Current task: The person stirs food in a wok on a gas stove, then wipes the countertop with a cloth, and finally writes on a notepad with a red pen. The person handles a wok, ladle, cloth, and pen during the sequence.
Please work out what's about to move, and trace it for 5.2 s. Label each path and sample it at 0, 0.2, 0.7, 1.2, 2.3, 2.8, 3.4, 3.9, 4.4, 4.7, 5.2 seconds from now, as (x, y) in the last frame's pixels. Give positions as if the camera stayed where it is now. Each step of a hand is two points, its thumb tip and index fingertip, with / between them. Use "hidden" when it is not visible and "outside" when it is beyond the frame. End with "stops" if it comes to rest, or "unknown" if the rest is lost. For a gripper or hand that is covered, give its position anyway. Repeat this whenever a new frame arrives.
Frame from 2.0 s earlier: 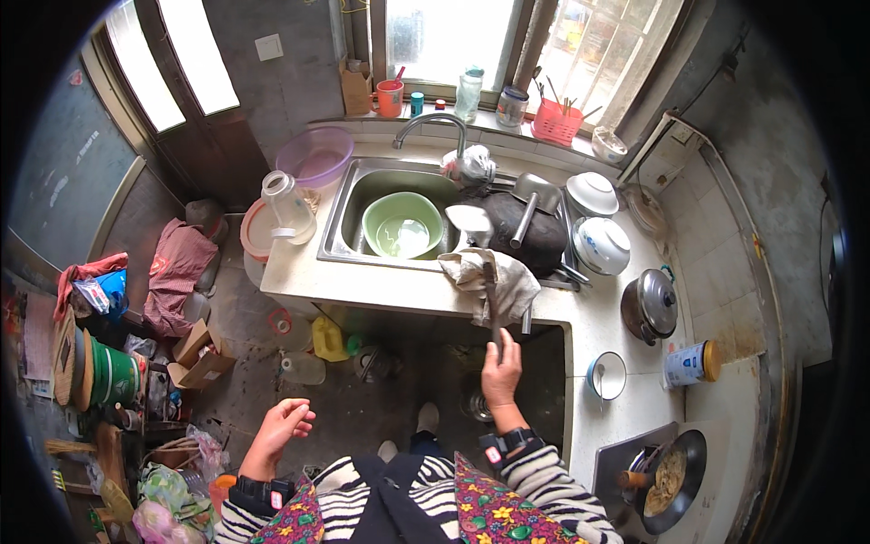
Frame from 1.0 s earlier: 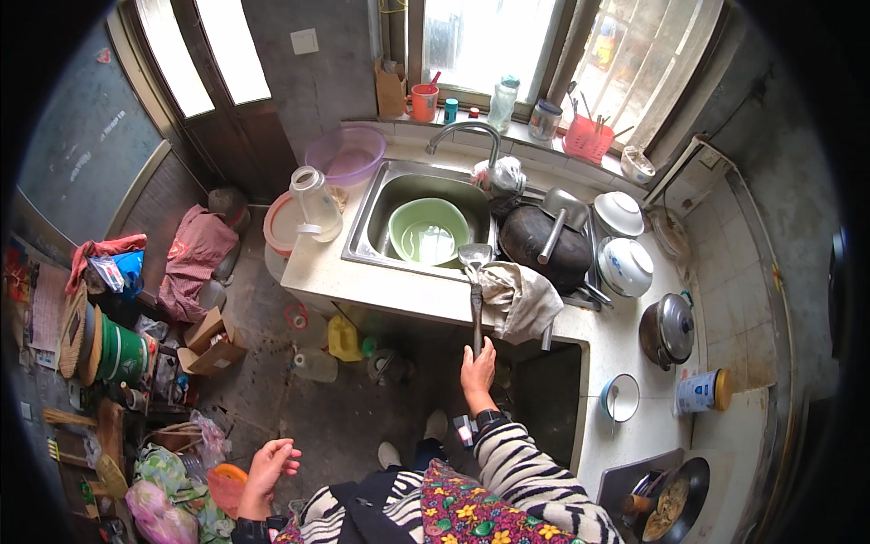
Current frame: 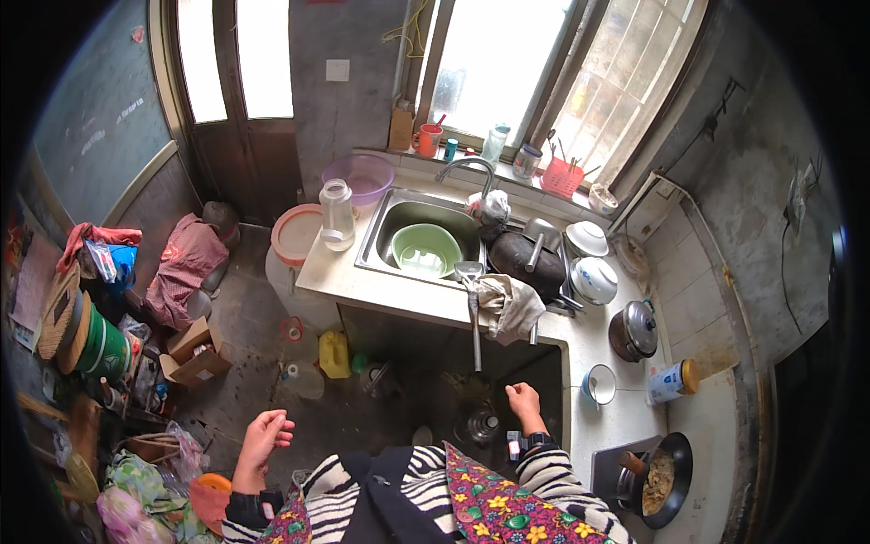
left hand: (279, 416)/(284, 414) (285, 415)/(290, 412) (278, 420)/(281, 421) (250, 409)/(237, 426) (234, 401)/(247, 407) (256, 399)/(252, 397) (267, 382)/(269, 384) (272, 368)/(275, 371) stops
right hand: (507, 386)/(512, 390) (516, 392)/(519, 396) (508, 395)/(511, 397) (506, 387)/(509, 389) (464, 284)/(465, 289) (490, 218)/(495, 223) (504, 224)/(510, 227) (493, 219)/(496, 222) (491, 216)/(495, 220) stops

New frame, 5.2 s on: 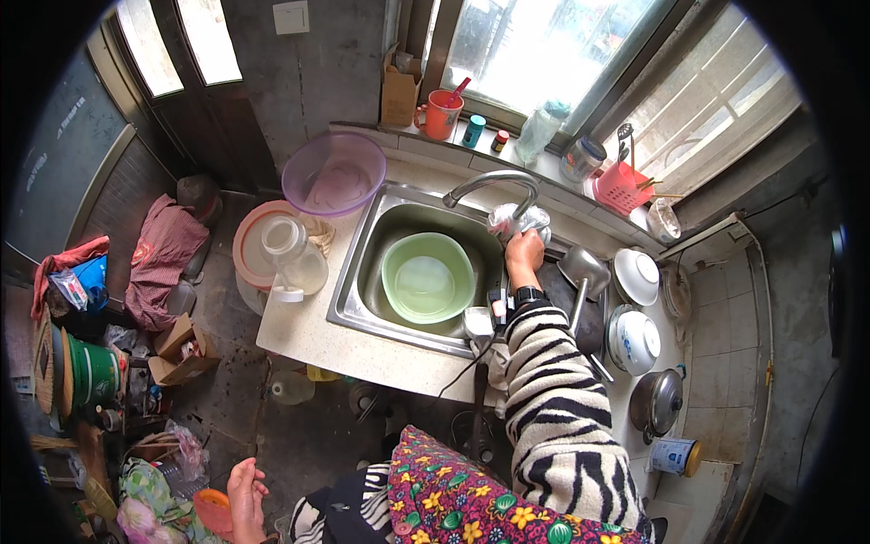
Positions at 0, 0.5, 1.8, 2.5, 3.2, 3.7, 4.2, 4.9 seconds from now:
left hand: (247, 464)/(251, 462) (245, 470)/(248, 466) (262, 406)/(266, 402) (295, 439)/(280, 449) (413, 530)/(417, 513) outside outside outside
right hand: (517, 232)/(523, 237) (527, 238)/(532, 240) (487, 370)/(487, 367) outside outside outside outside outside

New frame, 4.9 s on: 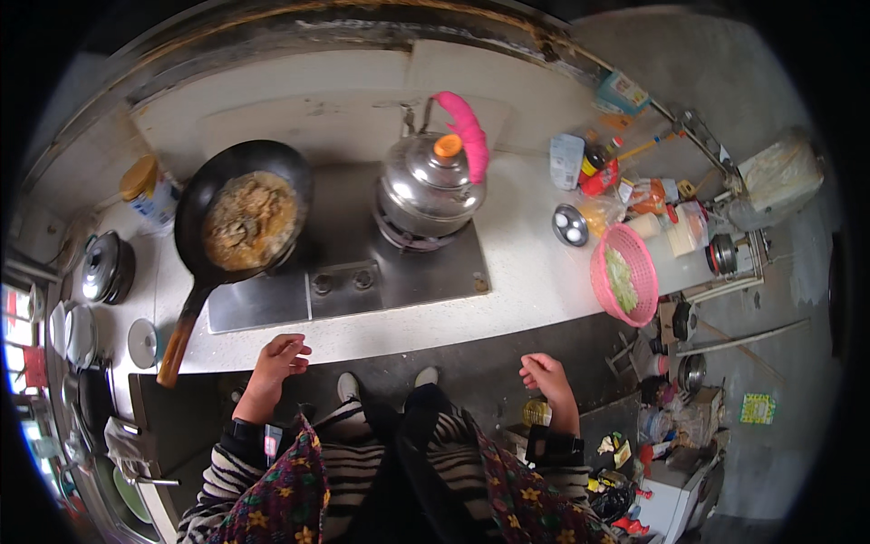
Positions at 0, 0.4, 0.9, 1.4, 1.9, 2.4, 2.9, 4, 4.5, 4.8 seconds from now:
left hand: (297, 344)/(304, 340) (340, 317)/(335, 312) (329, 320)/(303, 317) (335, 308)/(303, 315) (331, 316)/(299, 319) (336, 329)/(297, 330) (345, 312)/(311, 308) (299, 398)/(288, 392) (302, 398)/(293, 393) (305, 371)/(301, 365)
right hand: (524, 358)/(521, 361) (543, 314)/(545, 328) (545, 312)/(551, 327) (548, 314)/(554, 329) (548, 318)/(550, 329) (548, 315)/(556, 329) (547, 308)/(555, 323) (477, 193)/(456, 170) (505, 191)/(506, 189) (546, 251)/(551, 263)

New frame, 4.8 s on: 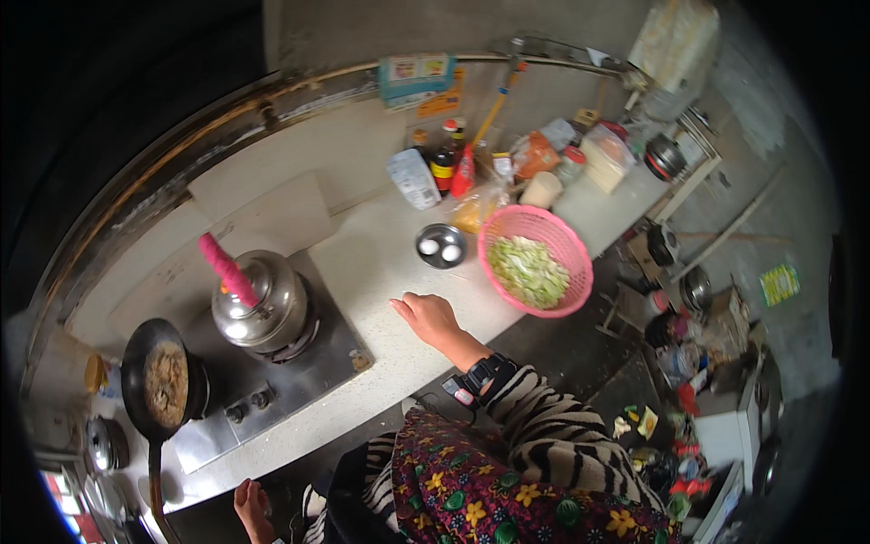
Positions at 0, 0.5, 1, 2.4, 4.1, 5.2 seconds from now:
left hand: (251, 484)/(250, 480) (276, 447)/(277, 445) (281, 471)/(301, 483) outside outside (361, 539)/(366, 530)
right hand: (392, 304)/(410, 310) (506, 362)/(512, 374) (488, 349)/(502, 357) (283, 404)/(302, 407) (356, 530)/(374, 529) (416, 543)/(405, 535)

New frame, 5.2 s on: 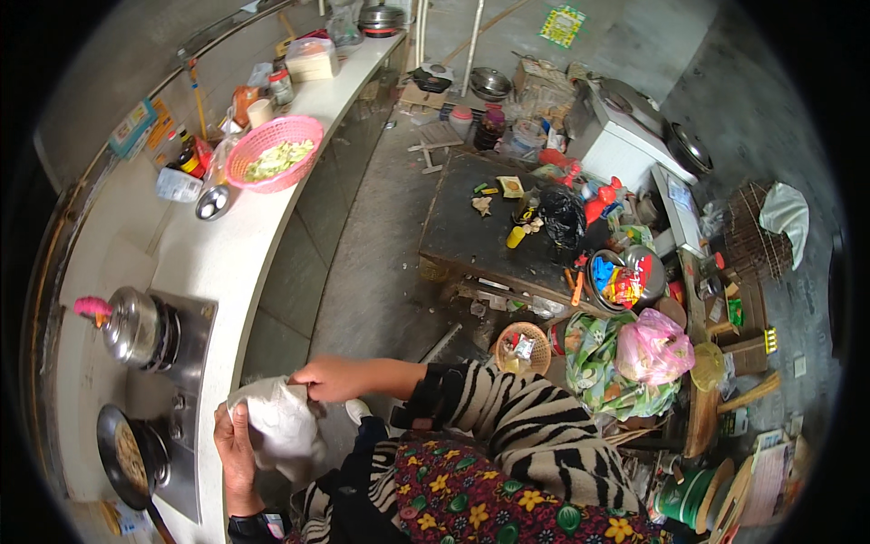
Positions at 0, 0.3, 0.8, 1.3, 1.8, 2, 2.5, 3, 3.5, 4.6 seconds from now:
off-white cloth: (279, 424) (261, 349) (264, 308) (247, 259) (254, 250) (273, 252) (270, 245) (173, 197) (240, 267) (245, 275)
left hand: (237, 406)/(249, 404) (219, 343)/(227, 335) (223, 277)/(240, 271) (193, 218)/(214, 212) (170, 228)/(186, 223) (193, 239)/(205, 235) (203, 258)/(205, 260) (116, 191)/(118, 191) (222, 303)/(218, 306) (235, 254)/(212, 260)
right hand: (307, 393)/(296, 394) (286, 335)/(273, 331) (276, 313)/(270, 289) (275, 260)/(268, 251) (308, 209)/(314, 210) (318, 188)/(315, 192) (302, 178)/(302, 179) (198, 109)/(196, 108) (261, 229)/(257, 227) (264, 238)/(266, 235)

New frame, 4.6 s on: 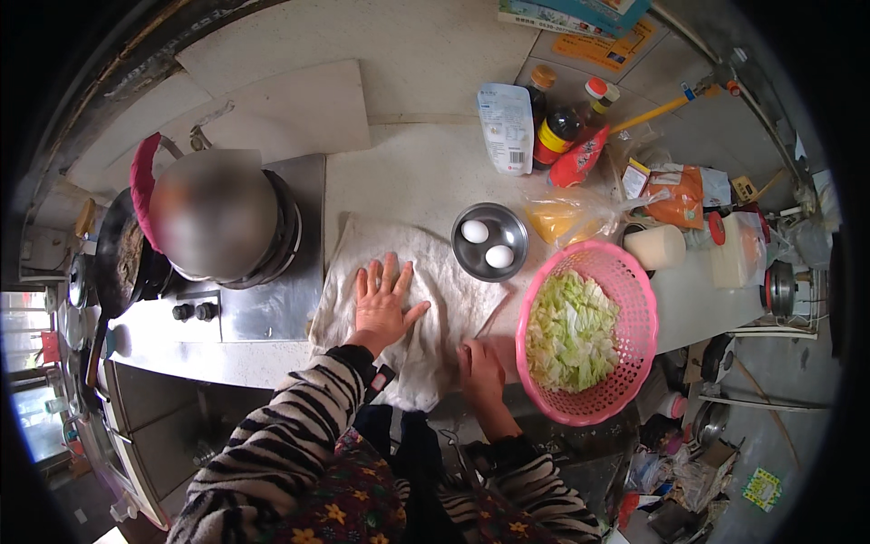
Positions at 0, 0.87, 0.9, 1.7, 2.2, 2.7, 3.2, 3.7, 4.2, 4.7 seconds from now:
off-white cloth: (408, 310) (403, 279) (401, 279) (397, 276) (399, 269) (393, 261) (393, 257) (397, 260) (399, 258) hidden
small steel bowl with two eggs: (489, 242) (497, 197) (499, 194) (495, 173) stops
white and pale blue seasoning pouch: (506, 128) (506, 128) (506, 128) (506, 128) (506, 128) (454, 125) (455, 129) (495, 133) (535, 141) (520, 135)
left hand: (426, 306)/(408, 263) (425, 282)/(415, 242) (426, 282)/(415, 242) (402, 256)/(383, 221) (404, 246)/(385, 212) stops
right hand: (458, 352)/(466, 345) (496, 231)/(479, 238) (497, 227)/(480, 233) (432, 328)/(449, 297) (417, 218)/(427, 202) (456, 116)/(462, 106) (463, 115)/(466, 111) (509, 116)/(514, 115) (558, 141)/(562, 146) (539, 120)/(548, 112)

